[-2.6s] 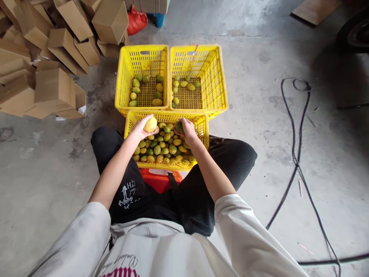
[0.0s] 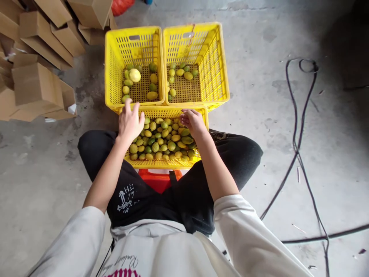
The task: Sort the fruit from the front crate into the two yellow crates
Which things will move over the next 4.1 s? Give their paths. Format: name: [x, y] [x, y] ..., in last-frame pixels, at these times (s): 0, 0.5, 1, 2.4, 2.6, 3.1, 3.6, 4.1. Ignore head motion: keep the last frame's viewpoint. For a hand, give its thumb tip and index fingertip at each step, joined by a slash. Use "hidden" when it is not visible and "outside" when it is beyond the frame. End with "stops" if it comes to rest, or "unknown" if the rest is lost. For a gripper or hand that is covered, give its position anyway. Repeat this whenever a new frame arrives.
yellow mango: [135, 75] [157, 78] stops
left hand: [142, 113]/[140, 103] [146, 136]/[144, 131] [147, 145]/[145, 144] [151, 156]/[150, 158] [152, 156]/[152, 157] [143, 158]/[143, 158] [140, 148]/[141, 145] [136, 140]/[137, 138]
right hand: [183, 112]/[183, 111] [174, 127]/[172, 126] [170, 159]/[172, 156] [160, 143]/[163, 145] [160, 143]/[162, 145] [159, 142]/[161, 144] [158, 140]/[160, 143] [157, 140]/[158, 143]

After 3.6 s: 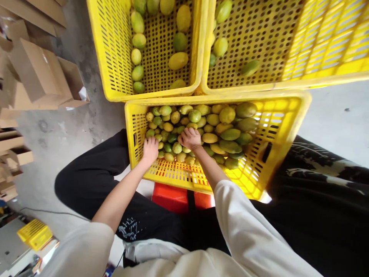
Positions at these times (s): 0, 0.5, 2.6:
left hand: [155, 148]/[157, 141] [151, 136]/[153, 131] [188, 185]/[180, 173]
right hand: [180, 135]/[182, 137] [178, 134]/[180, 136] [179, 135]/[184, 129]

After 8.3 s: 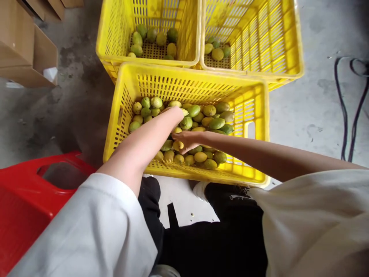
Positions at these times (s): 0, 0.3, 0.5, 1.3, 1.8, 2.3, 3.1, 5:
large yellow-green mango: hidden [173, 117] [181, 101] [175, 83] [176, 72] [180, 80] [177, 86] [182, 79]
small olive-yellow mango: hidden [188, 128] [197, 109] [208, 98] [202, 86] [202, 86] [203, 85] [195, 88]
right hand: [179, 150]/[173, 142] [183, 128]/[182, 125] [194, 103]/[191, 106] [201, 95]/[199, 91] [198, 75]/[198, 78] unknown

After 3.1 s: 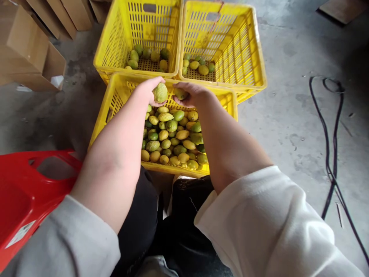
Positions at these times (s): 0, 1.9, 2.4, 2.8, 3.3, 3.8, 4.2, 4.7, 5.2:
small olive-yellow mango: [181, 93] [176, 95] [177, 96] [183, 93] [185, 94] [184, 91] [182, 91] [189, 89] [180, 95]
left hand: [165, 82]/[162, 84] [163, 73]/[161, 81] [164, 73]/[164, 82] [167, 78]/[164, 83] [160, 78]/[158, 81] [168, 78]/[164, 80] [162, 70]/[160, 80] [164, 80]/[158, 83] [163, 78]/[159, 83]
right hand: [174, 86]/[176, 87] [174, 85]/[173, 89] [177, 89]/[171, 89] [182, 84]/[178, 87] [178, 84]/[181, 88] [182, 79]/[178, 86] [179, 80]/[178, 85] [192, 80]/[188, 82] [174, 84]/[174, 90]

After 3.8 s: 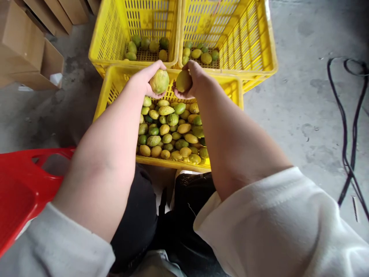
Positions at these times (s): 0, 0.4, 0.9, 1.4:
left hand: [166, 68]/[162, 71] [160, 60]/[157, 71] [162, 70]/[156, 75] [161, 68]/[157, 74]
right hand: [181, 69]/[177, 76] [178, 70]/[177, 75] [192, 70]/[187, 71] [173, 75]/[173, 81]

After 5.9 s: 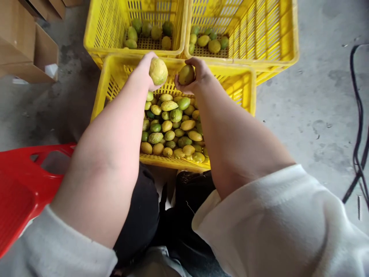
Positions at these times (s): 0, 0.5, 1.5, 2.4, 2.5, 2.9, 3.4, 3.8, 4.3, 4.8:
large yellow-green mango: [158, 72] [159, 77] [160, 73] [164, 76] [164, 75] [170, 78] [169, 78] [170, 75] [164, 76] [164, 71]
small olive-yellow mango: [186, 75] [185, 76] [177, 76] [179, 80] [181, 79] [186, 79] [184, 77] [184, 75] [183, 74] [187, 73]
left hand: [158, 55]/[154, 62] [162, 60]/[156, 65] [165, 55]/[161, 65] [167, 60]/[164, 66] [166, 59]/[165, 66] [173, 61]/[170, 68] [171, 60]/[168, 69] [174, 57]/[169, 68] [163, 60]/[161, 69] [155, 58]/[166, 64]
right hand: [186, 60]/[187, 68] [187, 65]/[179, 72] [170, 61]/[171, 67] [177, 68]/[177, 72] unknown

